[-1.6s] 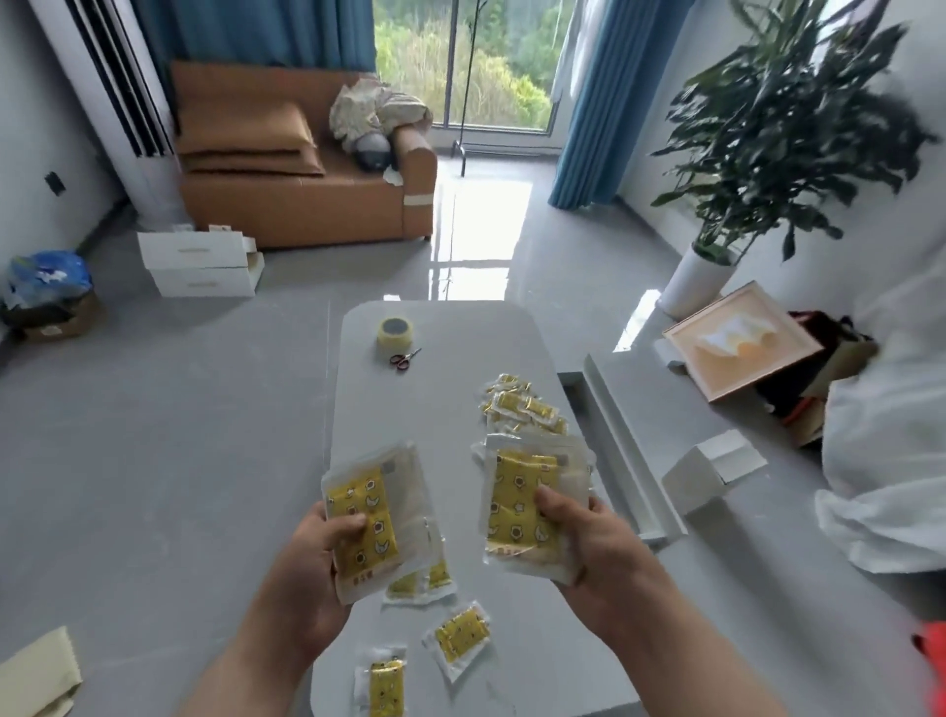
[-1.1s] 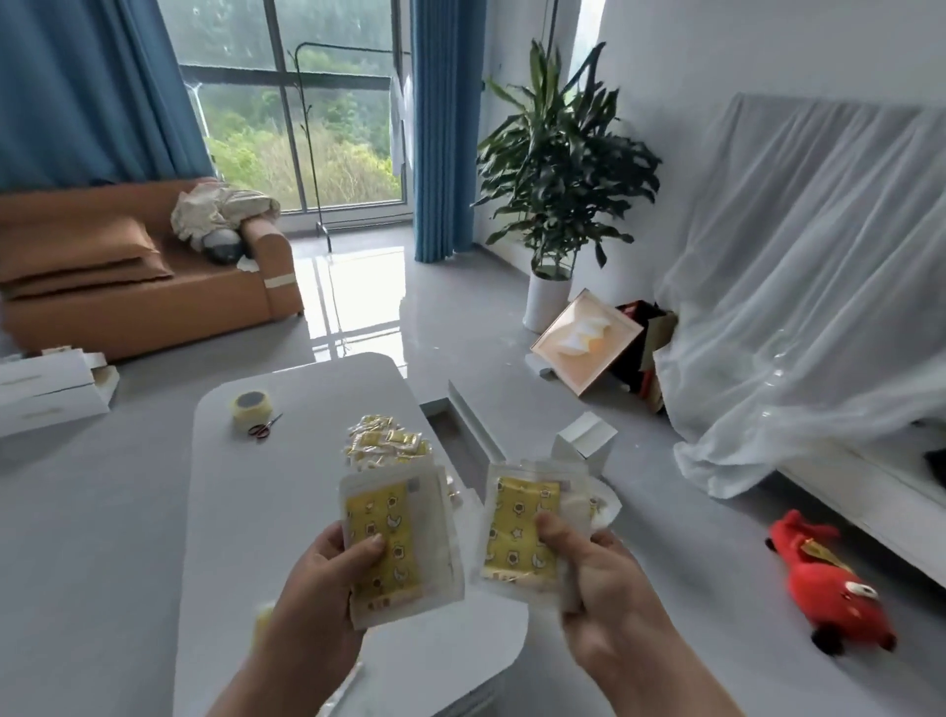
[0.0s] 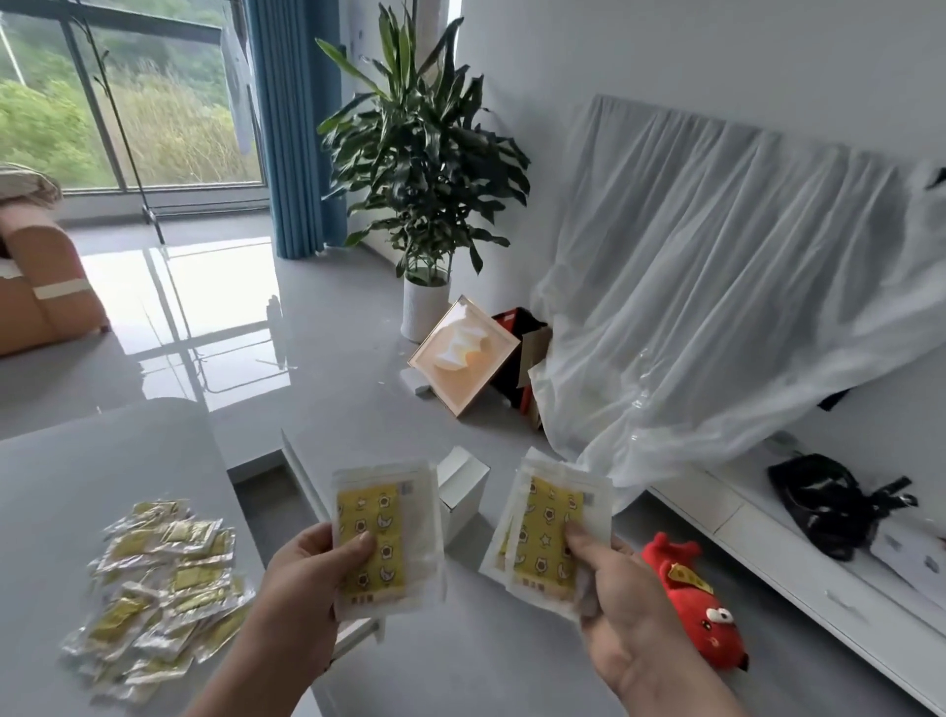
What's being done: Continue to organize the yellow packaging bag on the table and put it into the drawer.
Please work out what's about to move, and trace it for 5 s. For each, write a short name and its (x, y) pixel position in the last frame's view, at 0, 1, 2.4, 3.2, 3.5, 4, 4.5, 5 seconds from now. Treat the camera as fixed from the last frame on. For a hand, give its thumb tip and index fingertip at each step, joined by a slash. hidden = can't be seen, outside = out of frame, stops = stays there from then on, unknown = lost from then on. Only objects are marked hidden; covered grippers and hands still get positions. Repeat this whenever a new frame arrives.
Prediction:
stack of yellow packets: (386, 538) (401, 345) (222, 444) (252, 536) (243, 567) (250, 541) (279, 534) (290, 554)
stack of yellow packets: (551, 534) (475, 325) (227, 364) (253, 516) (270, 531) (271, 532) (283, 523) (273, 526)
left hand: (377, 548)/(386, 528) (403, 340)/(400, 339) (231, 441)/(216, 438) (259, 530)/(244, 536) (251, 570)/(241, 559) (261, 535)/(247, 540) (285, 528)/(272, 531) (295, 552)/(288, 552)
right hand: (560, 530)/(548, 517) (481, 314)/(465, 326) (228, 348)/(220, 367) (249, 509)/(250, 517) (269, 525)/(268, 539) (271, 524)/(267, 538) (282, 514)/(280, 526) (275, 520)/(272, 526)

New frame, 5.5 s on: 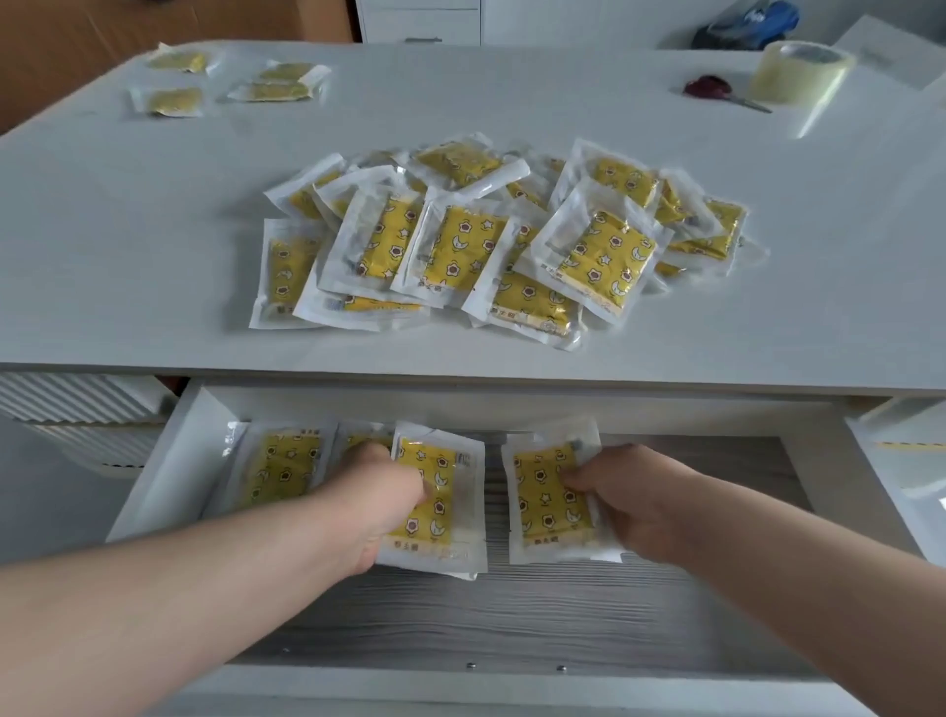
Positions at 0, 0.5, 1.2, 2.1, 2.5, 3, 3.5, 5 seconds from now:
stack of yellow packets: (433, 500) (446, 486) (453, 497) (451, 489) stops
left hand: (426, 489)/(405, 475) (417, 468)/(405, 456) (441, 559)/(473, 438) (443, 551)/(432, 407) (434, 578)/(433, 448) (440, 544)/(451, 434) (450, 568)/(445, 432) (420, 433)/(431, 387)
right hand: (561, 484)/(555, 481) (563, 478)/(568, 483) (556, 578)/(535, 473) (563, 486)/(573, 444) (549, 581)/(543, 487) (551, 544)/(549, 476) (542, 570)/(544, 461) (514, 466)/(501, 433)

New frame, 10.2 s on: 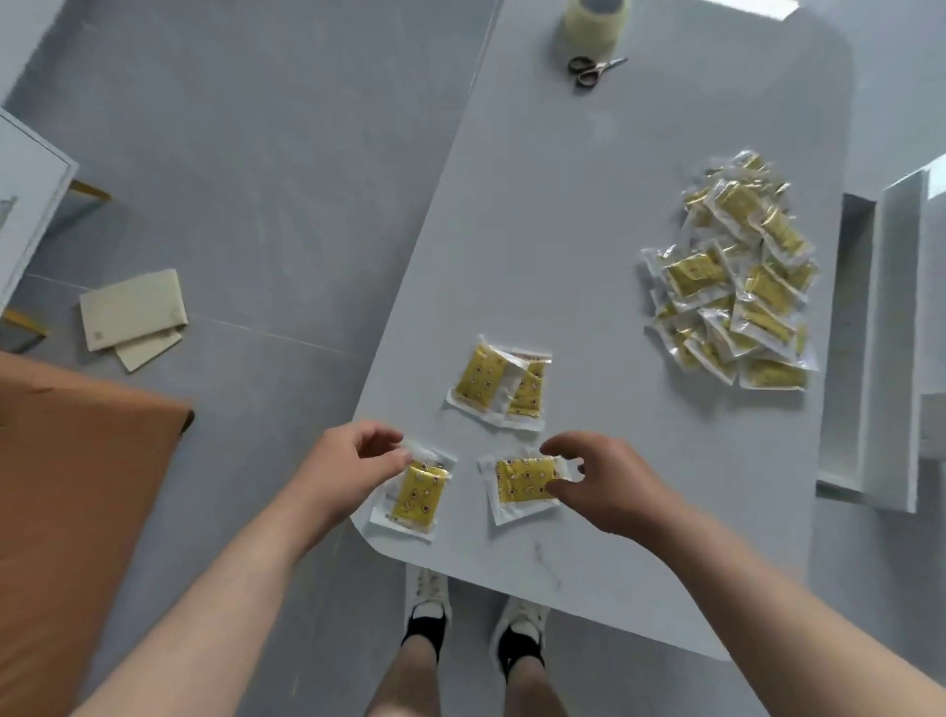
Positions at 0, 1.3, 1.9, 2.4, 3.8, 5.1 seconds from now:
yellow packet in clear wrapper: (417, 494) (427, 463) (499, 402) (499, 394) (419, 387) hidden
yellow packet in clear wrapper: (525, 482) (516, 480) (550, 469) (583, 422) (502, 381) hidden
yellow packet in clear wrapper: (483, 378) (483, 378) (483, 378) (483, 354) hidden hidden
left hand: (407, 459)/(404, 442) (429, 462)/(408, 436) (496, 394)/(484, 398) (491, 386)/(487, 385) (417, 381)/(416, 371) unknown
right hand: (549, 480)/(538, 449) (532, 509)/(526, 457) (549, 474)/(567, 465) (577, 427)/(576, 415) (493, 380)/(503, 372) unknown

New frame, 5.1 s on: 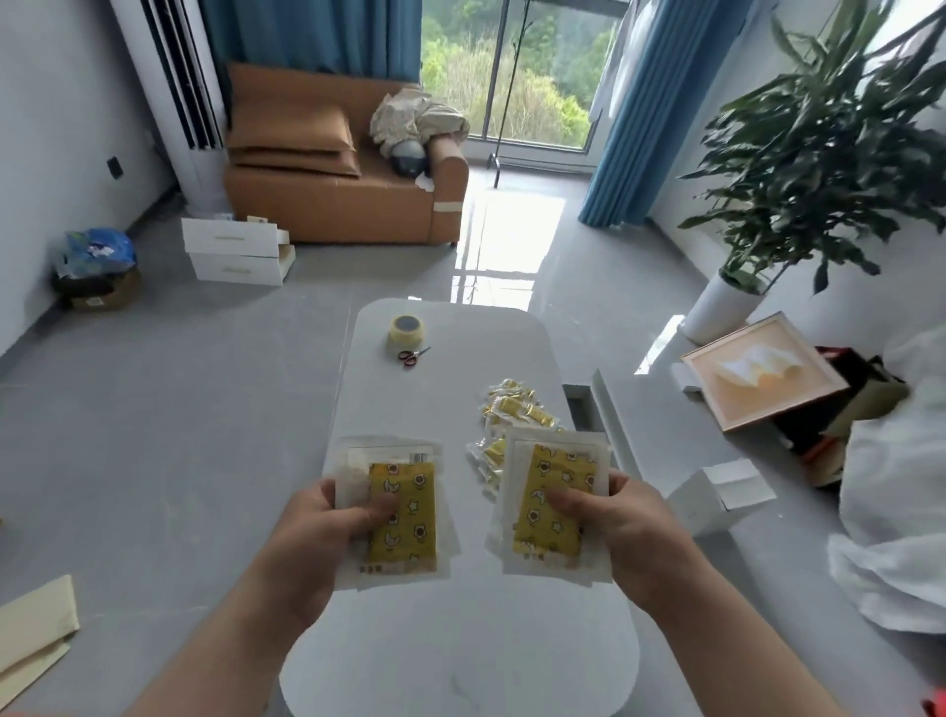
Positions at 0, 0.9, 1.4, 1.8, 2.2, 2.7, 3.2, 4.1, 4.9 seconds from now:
yellow packet in clear wrapper: (395, 514) outside outside outside (940, 392) (873, 333) (753, 294) (696, 285) (660, 346)
yellow packet in clear wrapper: (556, 503) outside outside outside outside outside (816, 275) (698, 247) (650, 312)
left hand: (411, 522)/(401, 496) outside outside outside outside/(925, 380) (877, 327)/(864, 325) (752, 288)/(747, 287) (696, 278)/(682, 281) (658, 343)/(648, 342)
right hand: (548, 503)/(544, 485) outside outside outside outside outside (815, 271)/(807, 270) (698, 246)/(689, 246) (650, 310)/(642, 312)

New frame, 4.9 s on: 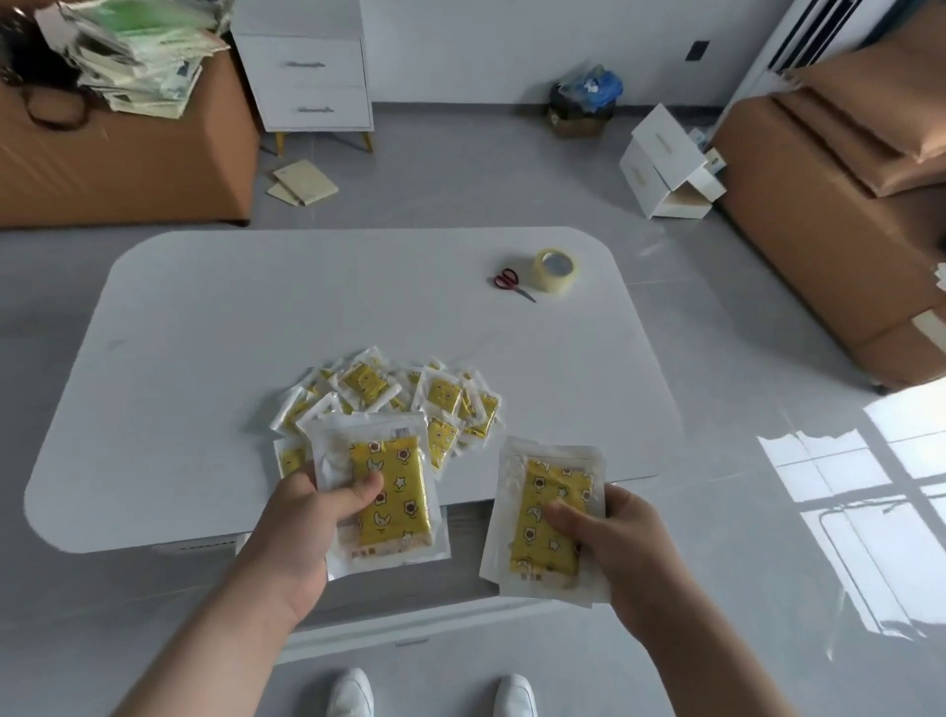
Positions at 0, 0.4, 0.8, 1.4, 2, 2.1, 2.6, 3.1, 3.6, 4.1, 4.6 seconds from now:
yellow packet in clear wrapper: (384, 491) (428, 480) (424, 466) (416, 508) (444, 549) (440, 545) (464, 520) (462, 518) (463, 528) stops
yellow packet in clear wrapper: (548, 519) (503, 491) (485, 472) (487, 501) (512, 557) (511, 549) (504, 515) (497, 517) stops
left hand: (384, 478)/(387, 455) (433, 471)/(432, 463) (424, 466)/(422, 443) (417, 510)/(413, 484) (455, 553)/(440, 534) (447, 545)/(436, 531) (465, 513)/(447, 503) (467, 514)/(442, 491) (464, 512)/(442, 510) (467, 558)/(472, 502) (468, 551)/(473, 498)
right hand: (545, 509)/(545, 500) (502, 487)/(499, 480) (484, 473)/(480, 459) (486, 504)/(484, 483) (507, 555)/(510, 547) (506, 549)/(509, 539) (494, 516)/(503, 508) (486, 519)/(498, 510) (500, 509)/(510, 506) (498, 549)/(484, 501) (499, 549)/(487, 499)

